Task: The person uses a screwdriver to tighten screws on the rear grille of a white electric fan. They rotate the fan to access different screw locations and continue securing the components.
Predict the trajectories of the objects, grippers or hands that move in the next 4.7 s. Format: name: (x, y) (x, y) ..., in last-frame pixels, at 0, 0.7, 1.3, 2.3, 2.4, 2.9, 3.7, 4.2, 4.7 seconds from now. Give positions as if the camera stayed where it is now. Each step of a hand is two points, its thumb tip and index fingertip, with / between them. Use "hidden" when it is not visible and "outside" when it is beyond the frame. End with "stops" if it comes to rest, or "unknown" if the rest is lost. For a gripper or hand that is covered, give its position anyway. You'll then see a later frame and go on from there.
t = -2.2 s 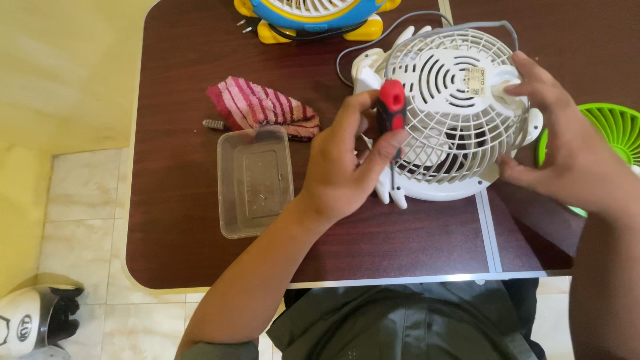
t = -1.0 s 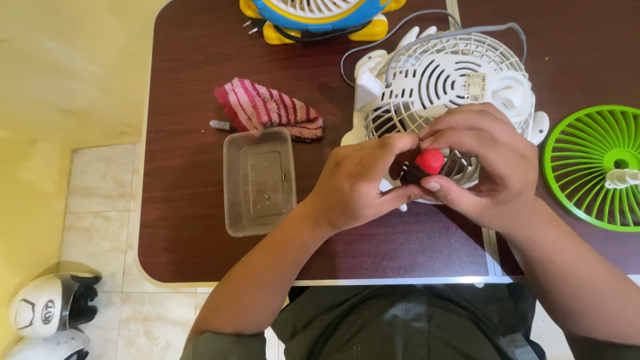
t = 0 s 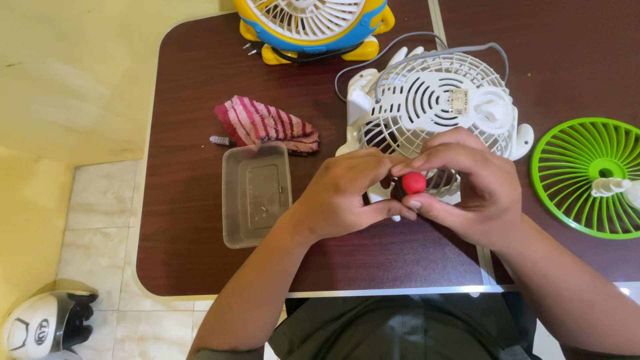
red and black screwdriver: (409, 186) (406, 179) (406, 186) (405, 183) (407, 192) (404, 191) (399, 186) (407, 176) (404, 173)
left hand: (405, 220)/(401, 169) (399, 208)/(403, 166) (399, 210)/(399, 168) (398, 205)/(398, 166) (402, 211)/(401, 159) (402, 216)/(399, 168) (406, 215)/(394, 164) (398, 201)/(399, 159) (401, 200)/(403, 155)
right hand: (408, 200)/(422, 160) (407, 188)/(409, 160) (411, 197)/(408, 171) (412, 195)/(409, 167) (406, 214)/(408, 179) (413, 199)/(406, 173) (398, 202)/(411, 166) (409, 183)/(415, 156) (403, 180)/(406, 156)

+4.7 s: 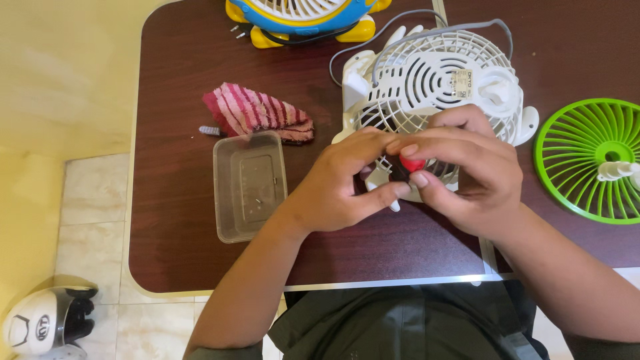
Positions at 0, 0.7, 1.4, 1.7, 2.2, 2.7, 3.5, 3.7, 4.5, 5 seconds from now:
red and black screwdriver: (407, 166) (407, 168) (409, 175) (407, 169) (390, 159) (317, 111) (359, 133) (367, 140) (394, 171) (402, 160)
left hand: (404, 193)/(406, 147) (401, 196)/(403, 159) (398, 194)/(398, 150) (402, 197)/(405, 150) (409, 191)/(393, 145) (337, 119)/(318, 105) (377, 148)/(360, 114) (385, 156)/(367, 121) (406, 191)/(389, 150) (397, 189)/(393, 136)
right hand: (406, 173)/(409, 148) (411, 177)/(415, 153) (401, 195)/(413, 161) (399, 188)/(407, 147) (427, 175)/(420, 134) (404, 171)/(403, 126) (452, 170)/(429, 129) (458, 173)/(426, 125) (403, 180)/(411, 136) (405, 161)/(408, 132)

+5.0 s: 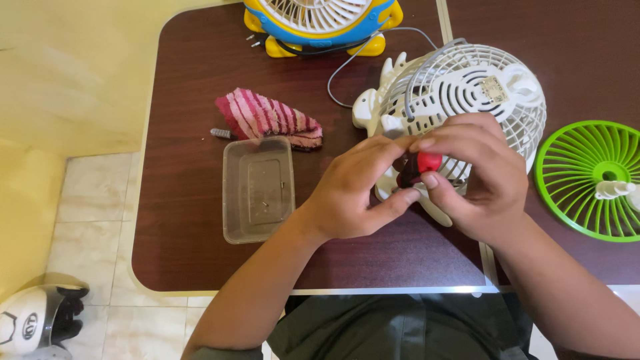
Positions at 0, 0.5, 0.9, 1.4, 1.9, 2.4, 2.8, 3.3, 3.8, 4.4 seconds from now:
left hand: (411, 197)/(411, 145) (413, 195)/(408, 147) (418, 196)/(417, 152) (417, 195)/(419, 155) (416, 194)/(417, 154) (411, 188)/(415, 147) (414, 196)/(414, 150) (408, 188)/(414, 142) (409, 193)/(414, 152) (412, 202)/(419, 159)
right hand: (421, 170)/(427, 141) (420, 183)/(443, 149) (430, 177)/(436, 149) (419, 175)/(432, 147) (426, 174)/(429, 151) (431, 173)/(432, 151) (423, 176)/(427, 151) (421, 175)/(427, 145) (422, 177)/(427, 149) (424, 178)/(421, 153)

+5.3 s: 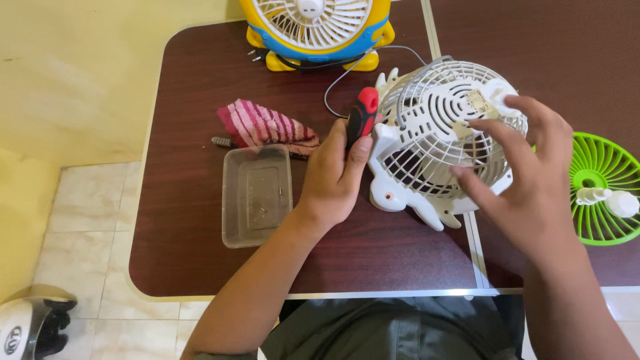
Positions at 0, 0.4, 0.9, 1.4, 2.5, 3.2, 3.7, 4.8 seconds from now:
white electric fan: (447, 136) (448, 140) (437, 138) (441, 133) (422, 125) stops
red and black screwdriver: (361, 122) (366, 126) (363, 129) (417, 180) (410, 178) (391, 158) (401, 171) (405, 168)
left hand: (366, 139)/(371, 122) (372, 143)/(366, 139) (371, 146)/(371, 136) (417, 207)/(415, 188) (420, 207)/(418, 174) (408, 185)/(401, 159) (401, 196)/(397, 162) (402, 194)/(398, 159)
right hand: (457, 170)/(476, 127) (467, 191)/(497, 134) (478, 183)/(479, 122) (526, 147)/(498, 91) (496, 109)/(479, 77) (431, 153)/(416, 130) (398, 193)/(408, 143) (402, 183)/(412, 146)

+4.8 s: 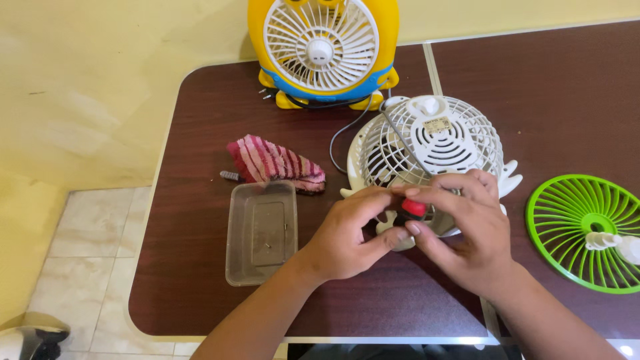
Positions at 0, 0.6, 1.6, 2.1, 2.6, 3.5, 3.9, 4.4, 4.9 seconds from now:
white electric fan: (428, 166) (428, 166) (428, 166) (428, 166) (428, 166) (431, 171) (432, 171) (440, 174) (423, 173)
red and black screwdriver: (410, 212) (409, 212) (412, 214) (411, 214) (408, 212) (364, 179) (367, 182) (366, 189) (371, 188)
left hand: (408, 237)/(403, 202) (408, 236)/(408, 202) (406, 237)/(400, 205) (405, 234)/(408, 195) (407, 237)/(403, 193) (376, 195)/(359, 171) (380, 197)/(361, 174) (380, 198)/(362, 175) (383, 200)/(369, 175)
right hand: (407, 226)/(417, 192) (412, 222)/(415, 197) (413, 224)/(419, 197) (412, 222)/(415, 199) (417, 222)/(416, 202) (453, 228)/(483, 178) (450, 225)/(486, 172) (500, 222)/(506, 162) (496, 204)/(485, 147)

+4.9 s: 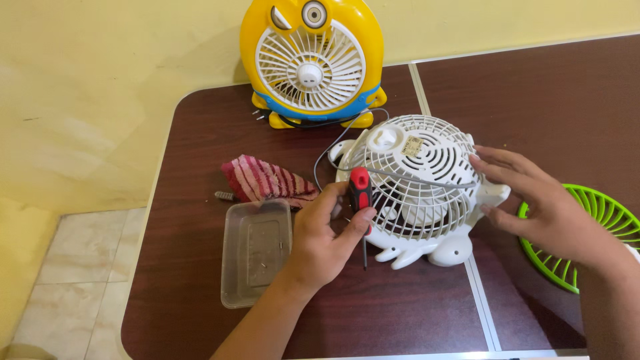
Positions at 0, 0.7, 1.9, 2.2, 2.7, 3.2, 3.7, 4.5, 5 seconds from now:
red and black screwdriver: (361, 202) (398, 208) (415, 226) (418, 230) (412, 232) (412, 231) (420, 227) (417, 225) (417, 233)
left hand: (373, 213)/(359, 190) (410, 229)/(396, 195) (413, 256)/(412, 217) (397, 248)/(406, 209) (410, 253)/(410, 220) (407, 250)/(409, 217) (408, 246)/(407, 218) (405, 247)/(402, 205) (406, 252)/(405, 212)
right hand: (483, 214)/(470, 160) (468, 178)/(453, 156) (419, 234)/(426, 203) (414, 250)/(423, 214) (412, 249)/(416, 222) (413, 249)/(413, 220) (425, 236)/(417, 217) (414, 244)/(429, 205) (402, 250)/(409, 212)

